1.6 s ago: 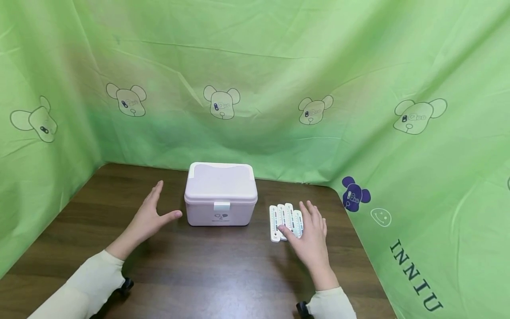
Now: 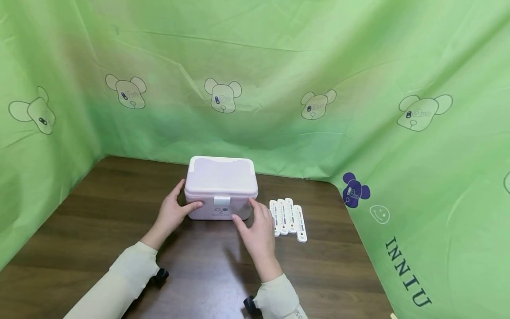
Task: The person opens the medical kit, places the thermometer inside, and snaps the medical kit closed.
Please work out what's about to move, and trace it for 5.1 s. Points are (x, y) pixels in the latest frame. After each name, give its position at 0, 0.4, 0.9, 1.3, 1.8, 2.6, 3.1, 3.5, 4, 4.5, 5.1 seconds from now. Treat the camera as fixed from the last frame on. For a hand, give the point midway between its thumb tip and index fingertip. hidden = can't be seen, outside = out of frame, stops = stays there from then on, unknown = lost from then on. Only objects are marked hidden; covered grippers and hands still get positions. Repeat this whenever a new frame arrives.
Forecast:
right hand: (255, 207) (243, 205) (234, 203) (234, 200) (234, 200) (234, 201) (236, 202) (236, 202) (239, 205) (241, 211) (243, 214)

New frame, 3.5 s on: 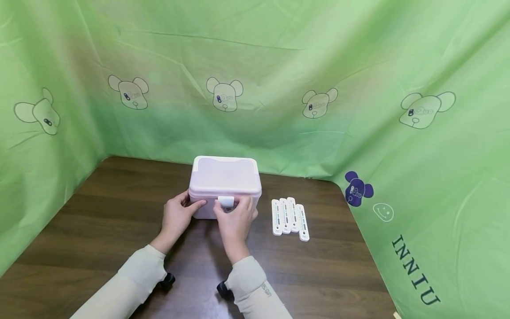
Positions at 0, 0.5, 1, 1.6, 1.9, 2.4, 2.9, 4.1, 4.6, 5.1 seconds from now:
left hand: (214, 194) (214, 194) (214, 195) (214, 196) (213, 194) (211, 187) (212, 192) (218, 142) (217, 156) (217, 157)
right hand: (238, 201) (242, 204) (243, 210) (246, 213) (257, 212) (273, 194) (274, 199) (280, 150) (273, 160) (273, 162)

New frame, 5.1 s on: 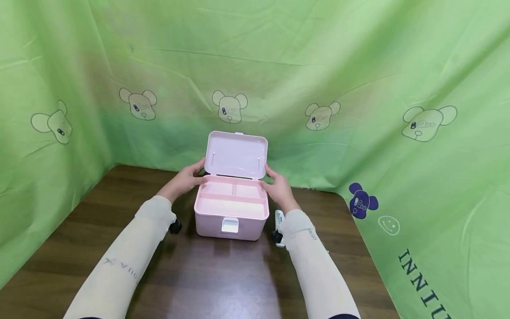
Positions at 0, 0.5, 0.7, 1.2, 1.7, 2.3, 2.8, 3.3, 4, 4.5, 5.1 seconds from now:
white cased thermometer: (308, 236) (308, 236) (308, 236) (308, 236) (308, 236) (308, 236) (308, 236) (308, 236) (308, 236) (310, 234) (321, 231)
left hand: (221, 166) (221, 169) (221, 169) (220, 172) (220, 172) (218, 189) (218, 204) stops
right hand: (276, 171) (275, 174) (276, 176) (276, 178) (276, 179) (289, 182) (309, 207) (321, 234) (322, 248) (326, 248) (342, 243)

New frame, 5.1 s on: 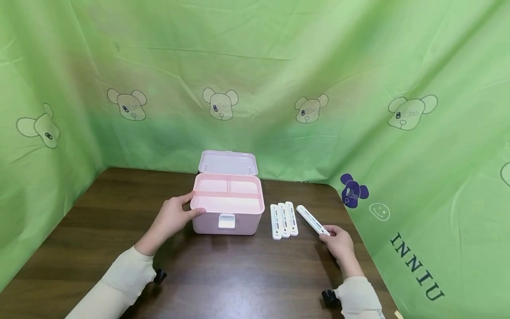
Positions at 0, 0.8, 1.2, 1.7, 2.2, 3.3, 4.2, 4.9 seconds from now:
white cased thermometer: (313, 221) (298, 192) (283, 189) (261, 191) (248, 196) (223, 199) (218, 206) (216, 207)
right hand: (335, 233) (326, 198) (312, 189) (289, 188) (275, 191) (254, 196) (250, 205) (250, 207)

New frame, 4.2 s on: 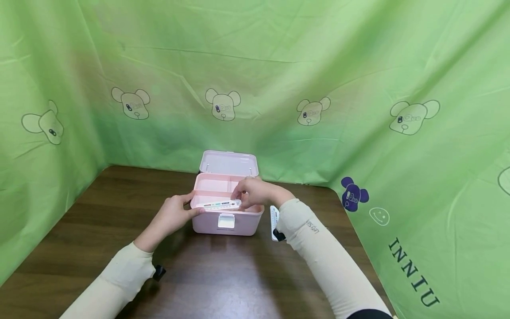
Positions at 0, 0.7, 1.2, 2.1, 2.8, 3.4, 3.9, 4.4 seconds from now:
right hand: (250, 205) (250, 208) (258, 199) (287, 202) (306, 218) (310, 226) (309, 230) (306, 230)

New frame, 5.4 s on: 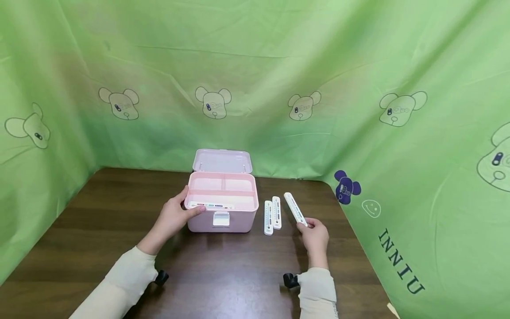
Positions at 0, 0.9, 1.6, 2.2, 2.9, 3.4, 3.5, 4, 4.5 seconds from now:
white cased thermometer: (296, 209) (278, 187) (256, 193) (245, 194) (235, 196) (226, 197) (225, 197) (217, 198) (213, 199)
right hand: (314, 222) (308, 193) (286, 191) (273, 190) (264, 194) (260, 194) (258, 195) (251, 197) (247, 199)

